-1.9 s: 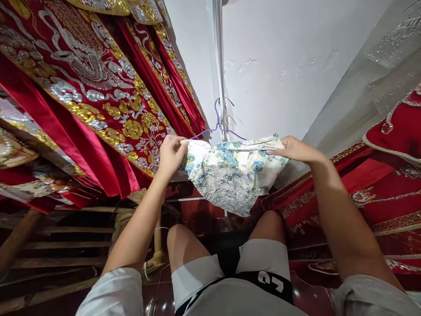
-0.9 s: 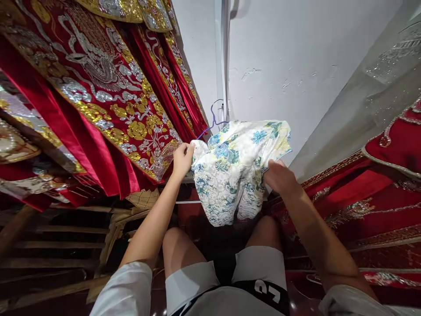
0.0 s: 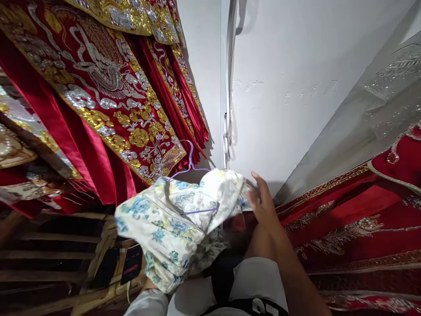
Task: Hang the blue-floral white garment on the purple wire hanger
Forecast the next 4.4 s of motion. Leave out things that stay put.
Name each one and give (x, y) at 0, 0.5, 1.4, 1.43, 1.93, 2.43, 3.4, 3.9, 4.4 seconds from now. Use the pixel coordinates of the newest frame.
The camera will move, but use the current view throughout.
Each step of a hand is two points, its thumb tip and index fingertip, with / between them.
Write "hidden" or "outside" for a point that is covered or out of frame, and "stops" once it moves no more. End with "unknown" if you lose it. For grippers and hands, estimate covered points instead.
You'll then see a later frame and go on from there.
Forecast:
blue-floral white garment: (228, 195) (225, 205) (219, 196) (220, 197) (220, 190) (234, 185) (216, 184) (226, 223) (226, 204)
purple wire hanger: (221, 152) (244, 163) (228, 153) stops
right hand: (245, 198)/(244, 183) (290, 180)/(286, 184) (255, 204)/(255, 205) (248, 207)/(245, 210) (231, 213)/(233, 223) (236, 175)/(235, 183) (228, 199)/(228, 205) (223, 214)/(221, 203) (238, 168)/(234, 158)

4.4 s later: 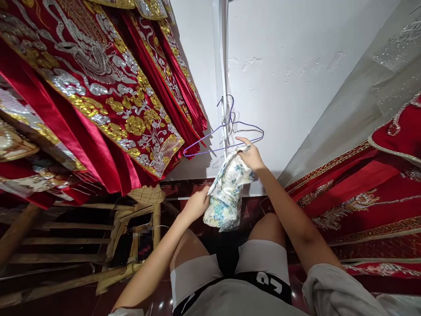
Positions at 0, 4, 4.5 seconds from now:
blue-floral white garment: (227, 189) (213, 183) (215, 178)
right hand: (237, 153)/(233, 144) (234, 198)/(235, 206) (227, 199)/(226, 210)

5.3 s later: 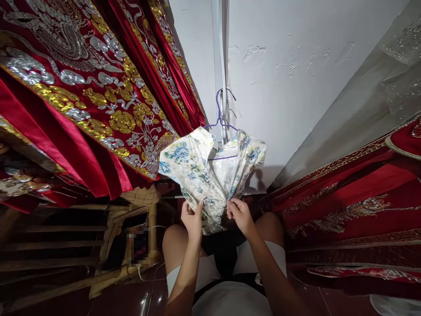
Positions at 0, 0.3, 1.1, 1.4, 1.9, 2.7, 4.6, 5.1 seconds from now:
blue-floral white garment: (212, 180) (227, 169) (227, 180) (219, 172) (232, 172) (230, 194) (238, 168) (186, 226)
purple wire hanger: (220, 134) (220, 134) (220, 134) (220, 134) (220, 134) (220, 134) (217, 118) (170, 183)
left hand: (204, 203)/(196, 196) (224, 206)/(225, 206) (226, 152)/(227, 146) (186, 133)/(186, 134) (191, 182)/(192, 187) (221, 198)/(217, 202) (192, 140)/(193, 143) (186, 138)/(197, 162)
right hand: (225, 201)/(228, 211) (223, 201)/(225, 211) (228, 145)/(229, 156) (226, 167)/(229, 175) (231, 190)/(233, 198) (234, 162)/(231, 154) (316, 124)/(281, 126) (224, 196)/(220, 159)

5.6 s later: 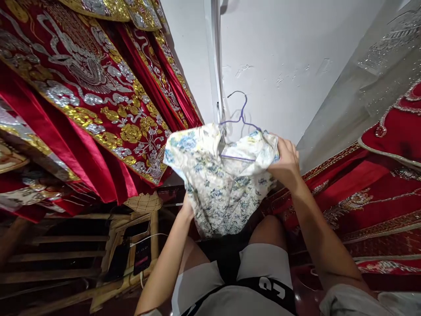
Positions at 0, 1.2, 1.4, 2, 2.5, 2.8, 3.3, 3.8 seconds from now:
blue-floral white garment: (222, 180) (219, 183) (219, 183) (228, 173) (228, 177) (224, 170) (234, 177) (228, 213)
purple wire hanger: (241, 133) (227, 135) stops
left hand: (194, 178)/(204, 176) (217, 208)/(211, 200) (210, 208)/(196, 200) (230, 207)/(231, 210) (229, 155)/(229, 159) (188, 146)/(191, 151) (195, 188)/(198, 189) (227, 191)/(227, 185)
right hand: (262, 160)/(267, 135) (232, 198)/(235, 208) (234, 199)/(237, 210) (229, 145)/(232, 152) (228, 155)/(232, 162) (226, 173)/(232, 179) (235, 189)/(239, 198) (222, 200)/(221, 198)

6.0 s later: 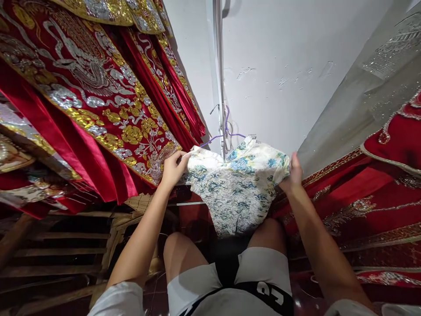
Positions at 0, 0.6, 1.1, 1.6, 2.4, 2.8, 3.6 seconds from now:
blue-floral white garment: (236, 183) (195, 242) (206, 209) (214, 184) (225, 174) (228, 180) (228, 179)
purple wire hanger: (224, 137) (185, 188) (200, 168) (220, 142) stops
left hand: (191, 153)/(192, 153) (210, 158)/(212, 158) unknown
right hand: (286, 151)/(270, 155) (277, 249)/(232, 231) (248, 221)/(229, 219) (228, 204)/(231, 216) (226, 160)/(226, 169) (221, 152)/(221, 162) (229, 194)/(229, 203)

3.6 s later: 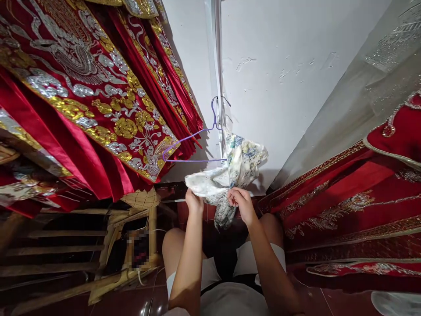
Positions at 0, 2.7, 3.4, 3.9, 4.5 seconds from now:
blue-floral white garment: (227, 176) (235, 179) (184, 239) (222, 175) (212, 184)
purple wire hanger: (207, 143) (219, 133) (164, 195) (240, 132) (221, 140)
right hand: (229, 190)/(228, 200) (298, 139)/(268, 136) (222, 198)/(215, 164) (259, 166)/(268, 146) (234, 189)/(236, 180)

